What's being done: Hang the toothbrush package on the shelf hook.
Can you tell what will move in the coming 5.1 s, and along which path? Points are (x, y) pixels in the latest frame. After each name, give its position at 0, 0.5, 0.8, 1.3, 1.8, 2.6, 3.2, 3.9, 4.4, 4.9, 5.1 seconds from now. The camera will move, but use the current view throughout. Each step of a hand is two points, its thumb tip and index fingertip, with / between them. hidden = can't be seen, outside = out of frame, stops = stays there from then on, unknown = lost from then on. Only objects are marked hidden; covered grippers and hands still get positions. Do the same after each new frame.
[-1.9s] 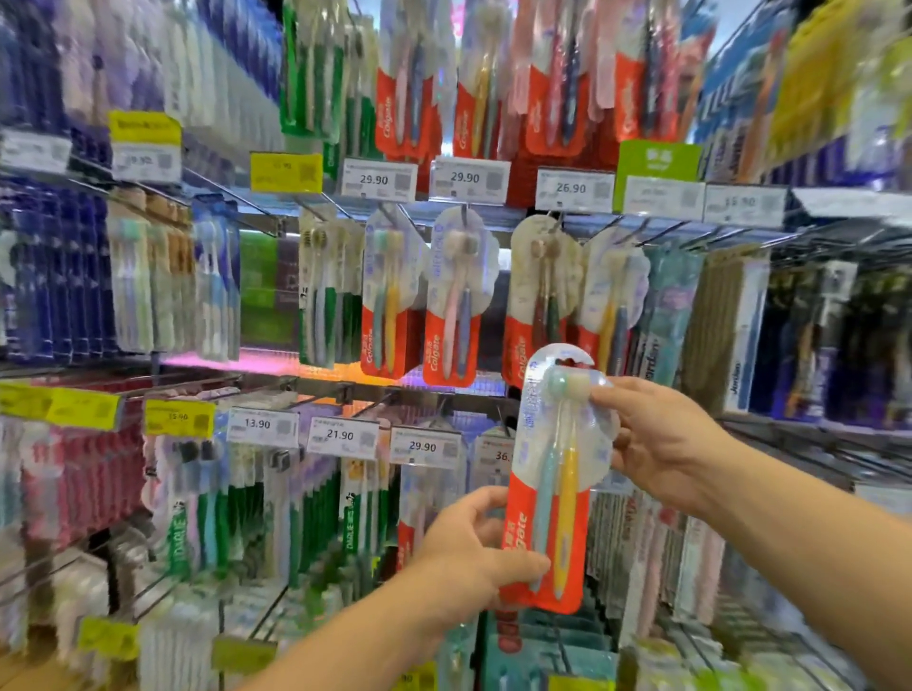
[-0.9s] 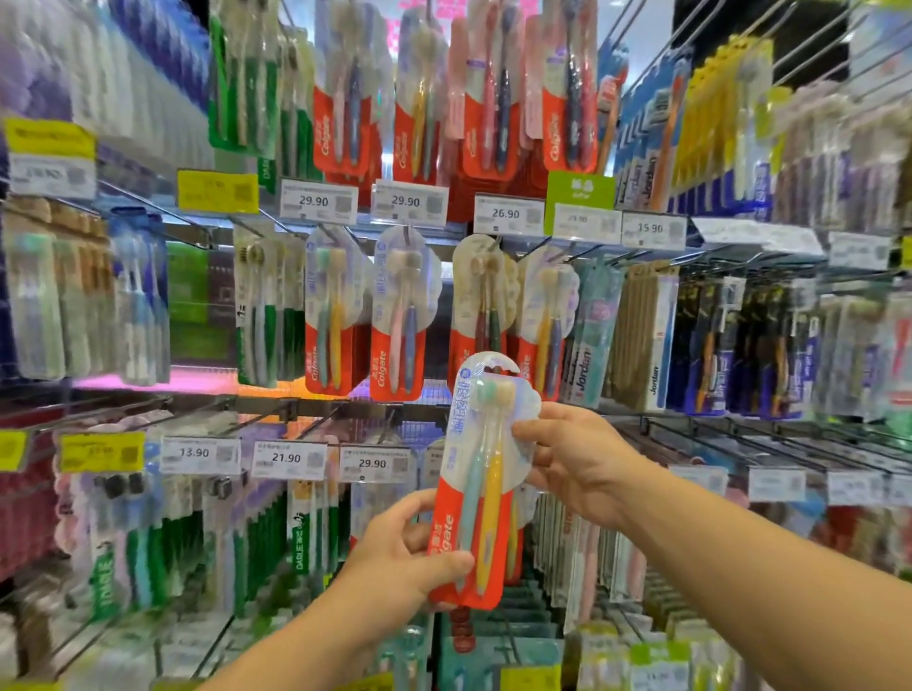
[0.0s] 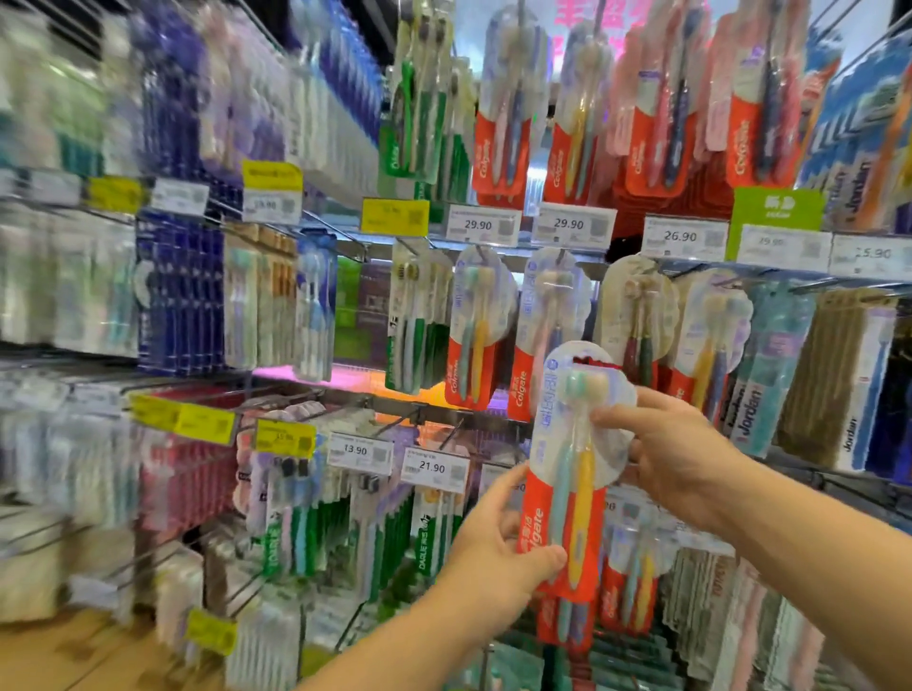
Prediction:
red and white Colgate twin toothbrush pack: (573, 470) (474, 379) (454, 349) (449, 355) (461, 329) (461, 328) (477, 326) (477, 326) hidden hidden hidden
left hand: (561, 552)/(538, 469) (463, 454)/(443, 377) (447, 416)/(426, 350) (447, 419)/(423, 356) (454, 390)/(434, 328) (455, 382)/(440, 326) (449, 387)/(429, 348) (525, 446)/(522, 448) outside outside outside
right hand: (588, 416)/(575, 398) (504, 317)/(490, 314) (481, 264)/(468, 270) (476, 285)/(460, 278) (487, 256)/(480, 245) (492, 272)/(491, 277) (499, 362)/(493, 362) (583, 458)/(583, 456) outside outside outside

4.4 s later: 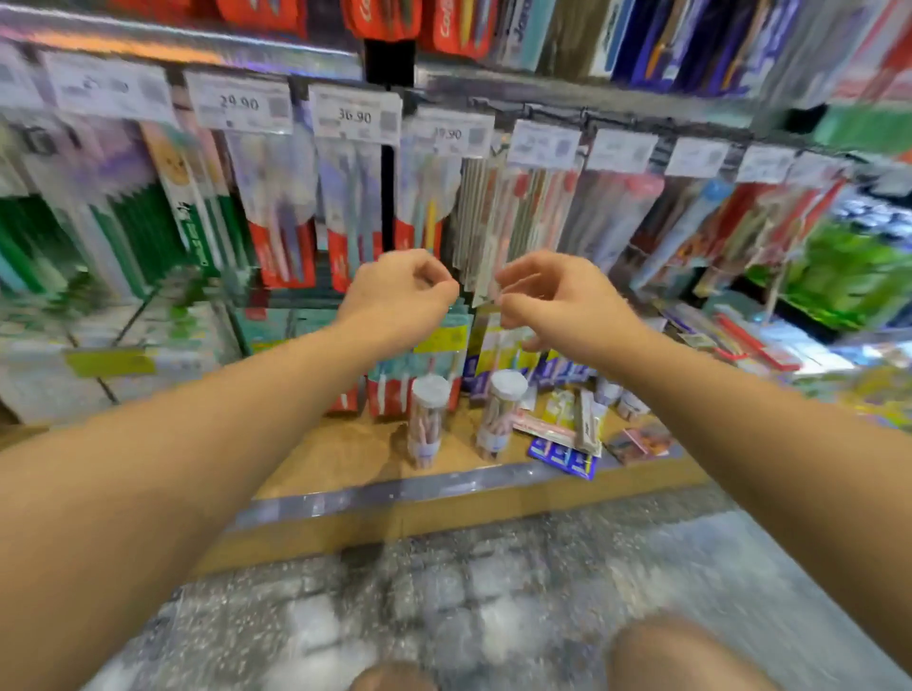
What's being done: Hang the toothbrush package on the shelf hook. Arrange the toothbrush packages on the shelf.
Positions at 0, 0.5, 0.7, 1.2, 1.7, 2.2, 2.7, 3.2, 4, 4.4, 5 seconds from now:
slim Jordan toothbrush box: (587, 420) (587, 420) (587, 420) (587, 420) (587, 414) (591, 437) (571, 452) (550, 453) (562, 474) (532, 459) (529, 456)
white Euthymol pink toothbrush pack: (553, 432) (553, 432) (553, 432) (553, 432) (553, 432) (553, 432) (553, 432) (541, 420) (597, 456) (557, 463) (551, 460)
left hand: (457, 282)/(455, 292) (542, 425)/(545, 418) (556, 441)/(558, 428) (570, 424)/(580, 417) (564, 426)/(567, 415) (600, 415)/(594, 428) (573, 442)/(581, 434) (552, 443)/(555, 440) (575, 443)/(572, 451) (558, 466)/(553, 452) (552, 461)/(548, 436)
right hand: (500, 300)/(498, 288) (613, 445)/(612, 437) (625, 442)/(626, 438) (588, 435)/(604, 435) (574, 430)/(591, 440) (582, 465)/(594, 467) (605, 457)/(608, 455) (562, 440)/(563, 421) (581, 476)/(605, 475) (558, 462)/(572, 479) (572, 441)/(592, 449)

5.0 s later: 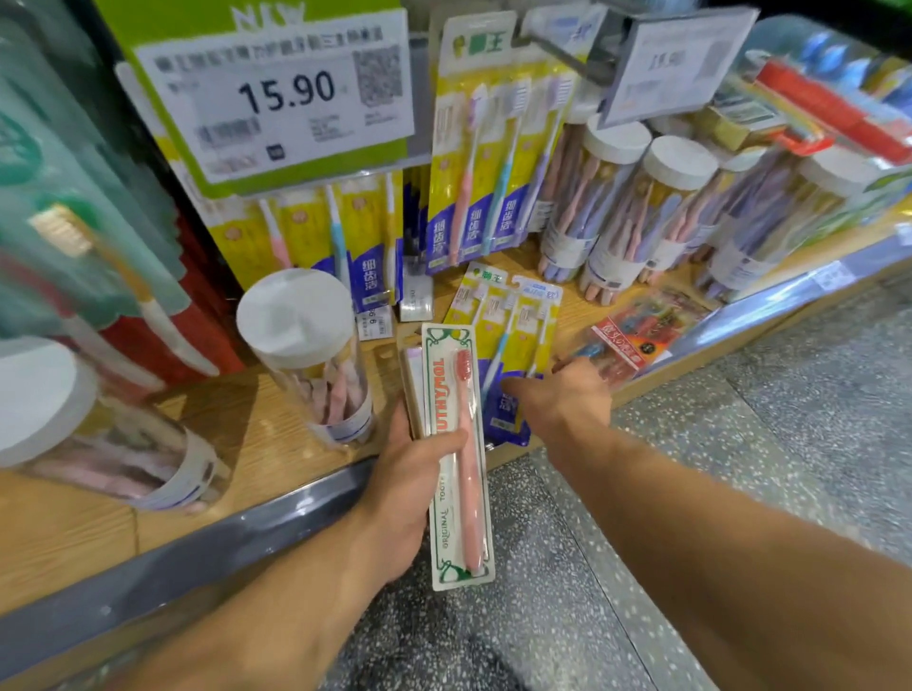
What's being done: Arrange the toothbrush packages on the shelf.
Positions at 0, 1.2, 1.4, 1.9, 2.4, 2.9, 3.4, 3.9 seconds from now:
slim Jordan toothbrush box: (420, 435) (437, 453) (449, 498) (421, 569) hidden hidden hidden hidden
white Euthymol pink toothbrush pack: (457, 456) (484, 505) (503, 556) (519, 638) hidden hidden hidden hidden
yellow and blue three-toothbrush pack: (499, 356) (613, 387) (687, 423) (698, 492) (618, 525) hidden hidden hidden
left hand: (467, 436)/(455, 383) (478, 468)/(485, 436) (494, 518)/(497, 468) (512, 548)/(492, 486) (557, 567)/(499, 416) unknown
right hand: (505, 374)/(543, 377) (645, 435)/(631, 420) (710, 472)/(699, 450) (736, 522)/(698, 508) (670, 636)/(603, 513) unknown

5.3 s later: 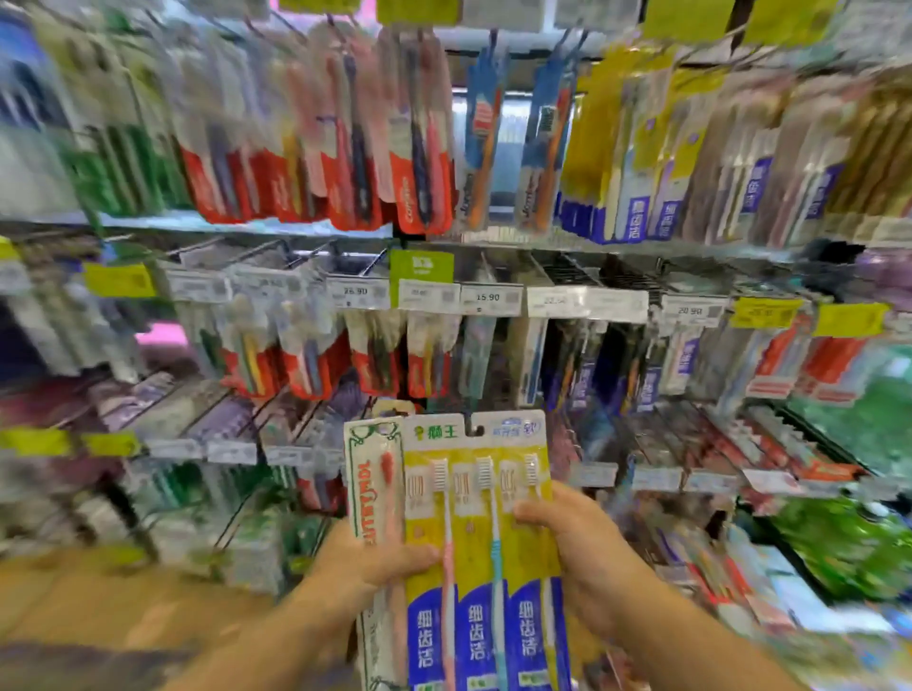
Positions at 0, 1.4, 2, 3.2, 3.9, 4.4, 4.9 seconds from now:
white Euthymol pink toothbrush pack: (379, 549) (484, 582) (799, 576) (903, 478) outside hidden outside
yellow and blue three-toothbrush pack: (482, 556) (580, 604) outside outside outside outside outside
left hand: (447, 580)/(435, 521) (536, 595)/(510, 565) (873, 595)/(833, 548) outside unknown
right hand: (513, 516)/(495, 497) (607, 568)/(603, 560) outside outside outside outside outside

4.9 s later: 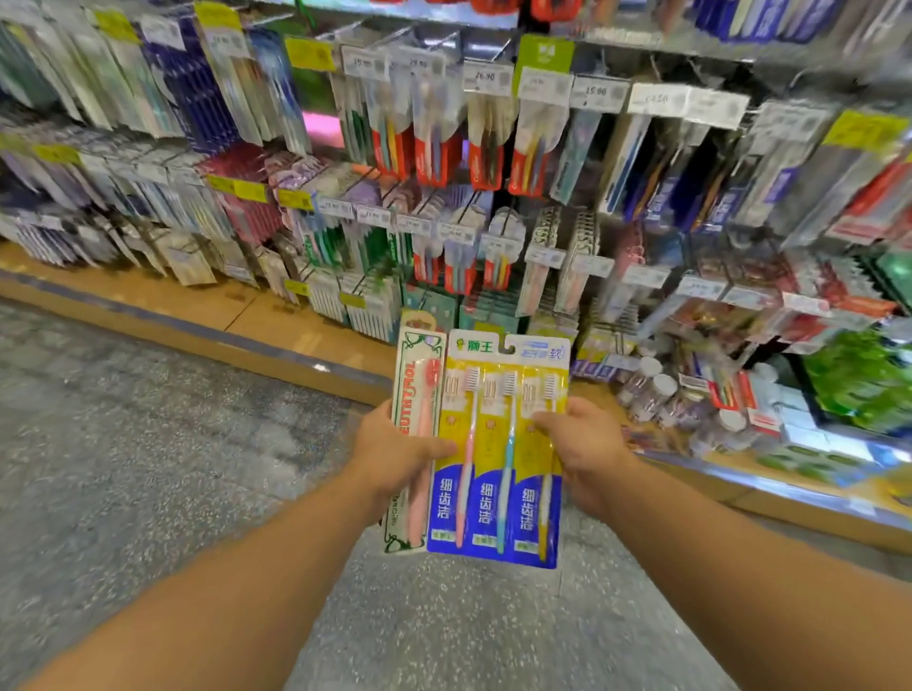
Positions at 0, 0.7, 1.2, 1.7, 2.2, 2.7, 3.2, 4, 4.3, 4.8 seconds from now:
slim Jordan toothbrush box: hidden hidden hidden hidden hidden (536, 443) (536, 462) (547, 443) hidden hidden
white Euthymol pink toothbrush pack: (412, 440) (647, 420) (649, 410) (597, 371) (572, 405) (541, 451) (538, 469) (559, 457) (557, 456) (567, 438)
yellow and blue three-toothbrush pack: (500, 447) (731, 440) (717, 424) (648, 381) (623, 402) (612, 449) (593, 470) (606, 456) (603, 440) (603, 407)
left hand: (456, 451)/(437, 419) (688, 437)/(668, 407) (683, 420)/(667, 395) (626, 386)/(612, 364) (600, 410)/(585, 388) (557, 426)/(547, 421) (550, 435)/(544, 435) (559, 442)/(556, 412) (562, 439)/(574, 439) (587, 427)/(581, 432)
right hand: (531, 413)/(526, 412) (754, 419)/(750, 418) (739, 405)/(732, 403) (672, 363)/(668, 359) (646, 390)/(644, 386) (629, 429)/(625, 429) (604, 449)/(600, 447) (625, 440)/(620, 429) (621, 425)/(620, 413) (616, 393)/(611, 382)

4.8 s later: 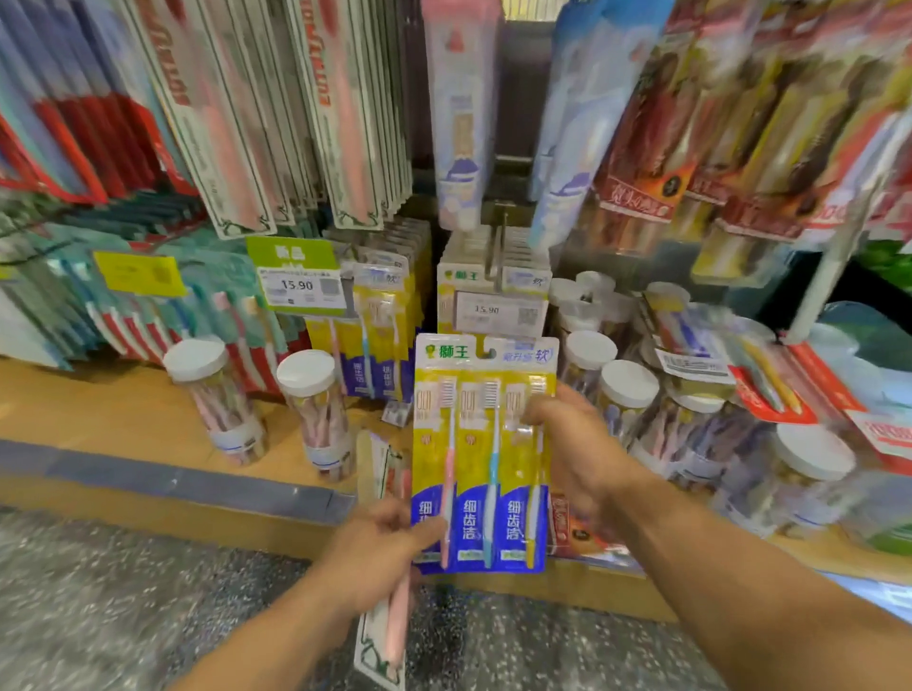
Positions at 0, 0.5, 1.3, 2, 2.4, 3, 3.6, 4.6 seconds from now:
slim Jordan toothbrush box: hidden hidden (392, 484) (394, 478) (398, 478) (410, 476) (386, 459) (232, 563)
white Euthymol pink toothbrush pack: (388, 560) (413, 538) (415, 513) (424, 495) (429, 502) (436, 487) (415, 472) (318, 470)
yellow and blue three-toothbrush pack: (482, 453) (487, 431) (478, 388) (480, 377) (488, 362) (487, 350) (470, 342) (470, 342)
left hand: (446, 517)/(432, 536) (447, 490)/(442, 515) (443, 475)/(441, 447) (437, 464)/(429, 440) (441, 468)/(437, 442) (432, 450)/(447, 411) (419, 444)/(427, 440) (289, 628)/(289, 500)
right hand: (512, 412)/(501, 386) (500, 360)/(502, 341) (490, 329)/(506, 308) (501, 327)/(515, 303) (501, 317)/(510, 297) (500, 300)/(519, 299) (498, 389)/(501, 395) (318, 394)/(322, 385)

